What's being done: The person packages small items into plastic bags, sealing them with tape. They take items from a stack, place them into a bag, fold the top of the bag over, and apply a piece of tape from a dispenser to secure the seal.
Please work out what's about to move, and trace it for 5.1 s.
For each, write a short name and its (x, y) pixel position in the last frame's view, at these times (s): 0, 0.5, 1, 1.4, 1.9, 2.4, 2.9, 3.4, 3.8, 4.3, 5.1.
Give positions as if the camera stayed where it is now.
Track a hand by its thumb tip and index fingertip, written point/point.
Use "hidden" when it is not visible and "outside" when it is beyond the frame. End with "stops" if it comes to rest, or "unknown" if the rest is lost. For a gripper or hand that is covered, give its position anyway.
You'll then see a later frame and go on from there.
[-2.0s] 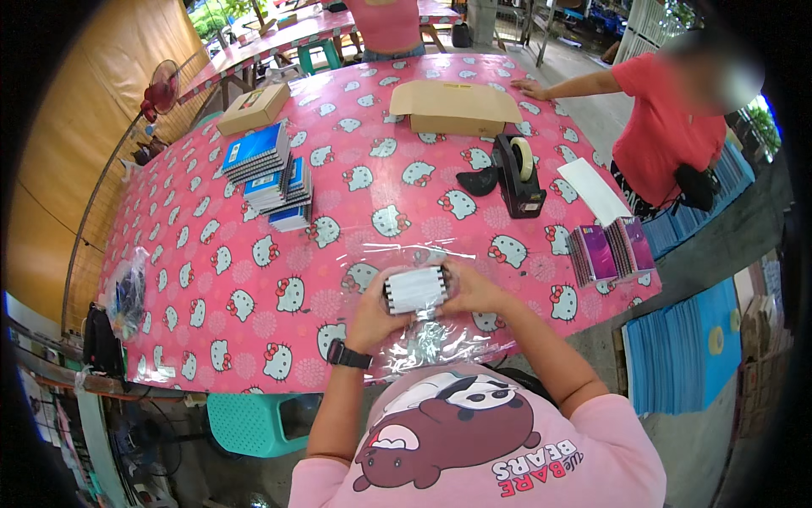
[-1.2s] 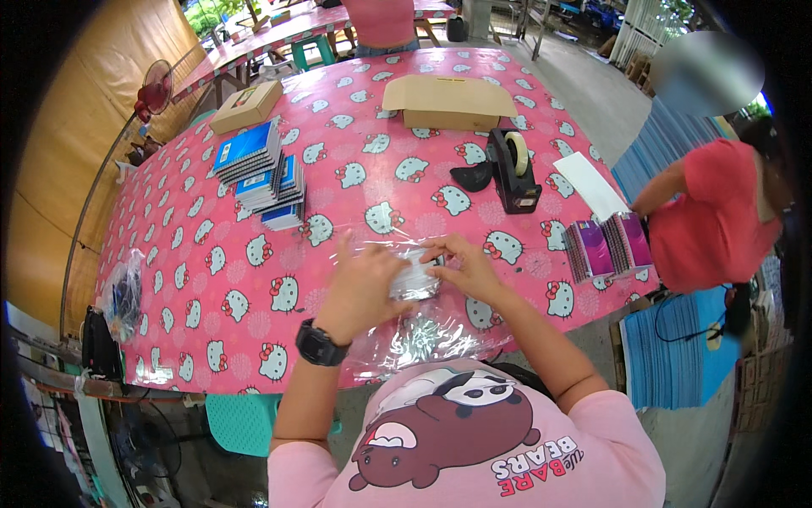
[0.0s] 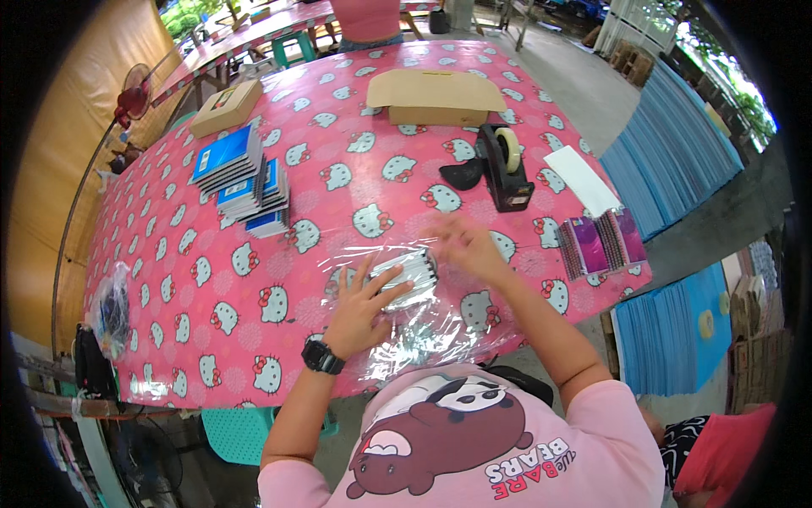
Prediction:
plastic-wrapped purple notebook bundle: (405, 277) (406, 276) (406, 283) (406, 282) (405, 281) (409, 282) (407, 283) (411, 293) (406, 288) stops
left hand: (385, 322)/(410, 286) (377, 322)/(409, 285) (383, 325)/(414, 286) (389, 327)/(412, 281) (367, 229)/(362, 213) (407, 299)/(401, 289) (389, 262)/(381, 239) (406, 309)/(408, 274) (398, 292)/(396, 273) (390, 276)/(332, 244) (426, 318)/(412, 277)
right hand: (433, 254)/(429, 218) (521, 175)/(529, 166) (410, 256)/(412, 238) (428, 271)/(429, 227) (410, 225)/(409, 201) (437, 242)/(436, 218) (407, 262)/(398, 241) (428, 304)/(412, 272) (415, 290)/(415, 257) (397, 276)/(393, 245) (527, 171)/(538, 164)

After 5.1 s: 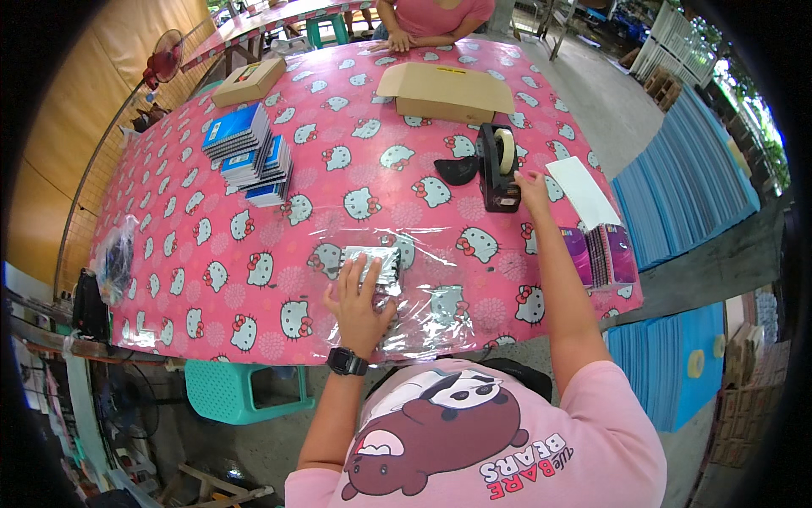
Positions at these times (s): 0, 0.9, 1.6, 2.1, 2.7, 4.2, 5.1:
plastic-wrapped purple notebook bundle: (372, 269) (369, 273) (362, 269) (570, 249) (577, 249) stops
blue spiral notebook bundle: (233, 128) (233, 128) (233, 128) (233, 128) (233, 128) (238, 168) (367, 269)
left hand: (391, 302)/(378, 260) (391, 303)/(377, 258) (374, 298)/(354, 255) (563, 225)/(561, 233) (390, 307)/(379, 280) (218, 176)/(201, 157) (372, 290)/(344, 263)
right hand: (519, 173)/(532, 168) (351, 267)/(333, 248) (423, 254)/(423, 243) (617, 255)/(612, 250) (568, 249)/(566, 237) (423, 302)/(414, 263) (389, 290)/(385, 239)

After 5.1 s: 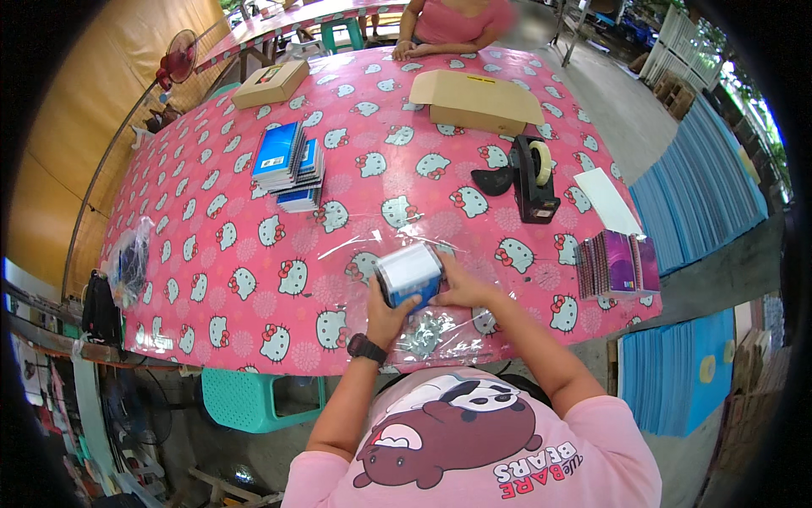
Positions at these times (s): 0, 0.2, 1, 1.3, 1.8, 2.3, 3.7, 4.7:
clear plastic wrapping sheet: (412, 298) (418, 290) (420, 288) (419, 286) (408, 280) (412, 283) (408, 281) (408, 288)
left hand: (418, 298)/(390, 269) (405, 267)/(399, 262) (407, 266)/(398, 263) (404, 265)/(397, 266) (410, 274)/(382, 257) (411, 277)/(382, 255) (406, 315)/(372, 275) (404, 285)/(380, 265)
right hand: (431, 298)/(430, 246) (469, 260)/(474, 244) (471, 265)/(477, 266) (462, 266)/(465, 266) (428, 285)/(432, 284) (426, 268)/(426, 251) (425, 286)/(430, 266) (426, 308)/(433, 281)

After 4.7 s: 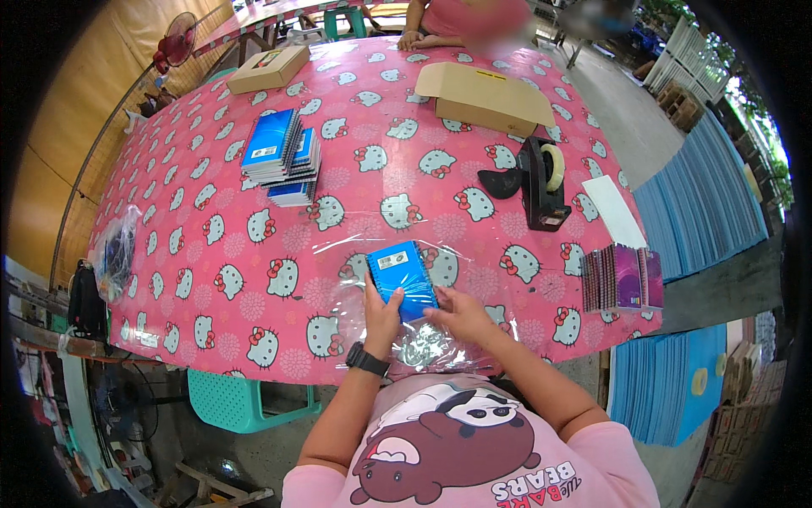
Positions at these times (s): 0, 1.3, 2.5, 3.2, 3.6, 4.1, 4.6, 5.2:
left hand: (402, 290)/(376, 267) (351, 287)/(343, 273) (368, 290)/(355, 267) (389, 304)/(382, 276) (396, 295)/(384, 259) (408, 296)/(403, 259) stops
right hand: (424, 316)/(431, 286) (408, 297)/(404, 263) (403, 277)/(401, 261) (407, 283)/(403, 264) (418, 312)/(406, 246) (404, 315)/(402, 241) (504, 247)/(521, 225) (569, 209)/(583, 203)

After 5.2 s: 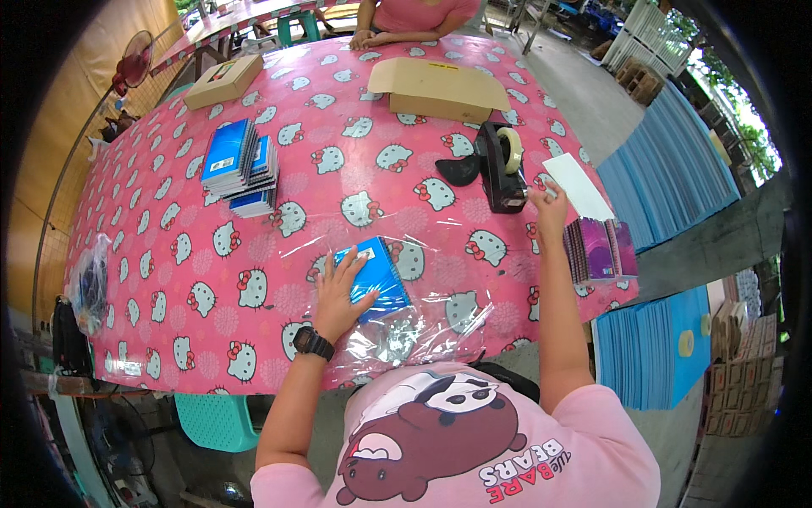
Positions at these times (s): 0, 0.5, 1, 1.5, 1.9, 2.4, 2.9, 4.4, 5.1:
blue spiral notebook bundle: (372, 278) (375, 280) (377, 276) (368, 256) (370, 266) (370, 268) (373, 268) (368, 272) (366, 272)
clear plastic wrapping sheet: (374, 281) (376, 282) (377, 278) (368, 259) (370, 266) (371, 267) (373, 268) (368, 272) (366, 272)
left hand: (376, 296)/(365, 257) (377, 294)/(365, 253) (336, 278)/(315, 258) (369, 286)/(336, 249) (378, 296)/(333, 247) (372, 299)/(364, 286) (372, 299)/(372, 284) (356, 309)/(362, 289) (367, 306)/(371, 283)
right hand: (528, 190)/(542, 182) (366, 262)/(376, 240) (414, 287)/(417, 259) (390, 281)/(387, 238) (409, 279)/(401, 229) (409, 254)/(402, 222) (385, 274)/(371, 239) (389, 269)/(369, 241) (383, 274)/(367, 247)

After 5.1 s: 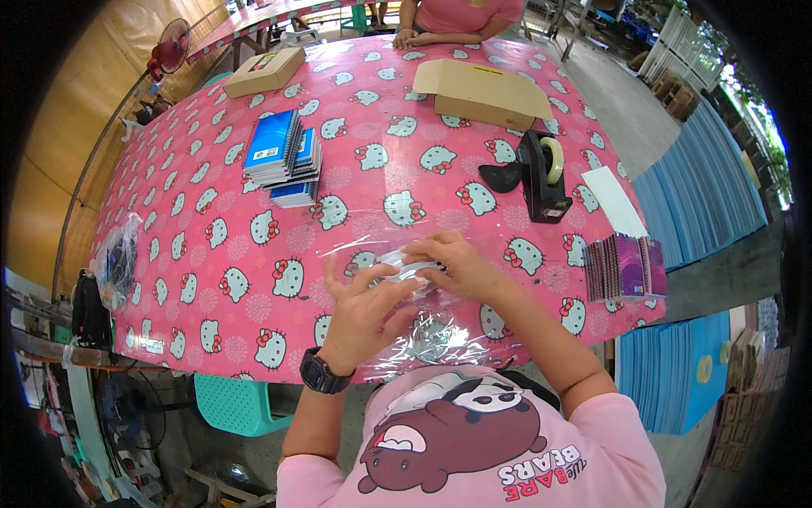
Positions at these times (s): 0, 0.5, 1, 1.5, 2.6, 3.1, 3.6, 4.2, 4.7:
left hand: (405, 306)/(412, 284) (381, 312)/(394, 275) (387, 319)/(392, 276) (395, 318)/(414, 275) (407, 319)/(420, 273) (409, 320)/(419, 272) (410, 296)/(402, 252) (410, 292)/(406, 271) (401, 281)/(372, 241)
right hand: (422, 275)/(407, 247) (418, 282)/(405, 233) (416, 281)/(408, 215) (446, 237)/(450, 203) (462, 222)/(466, 206) (429, 257)/(439, 218) (436, 227)/(445, 204) (426, 293)/(414, 240) (416, 293)/(417, 265)

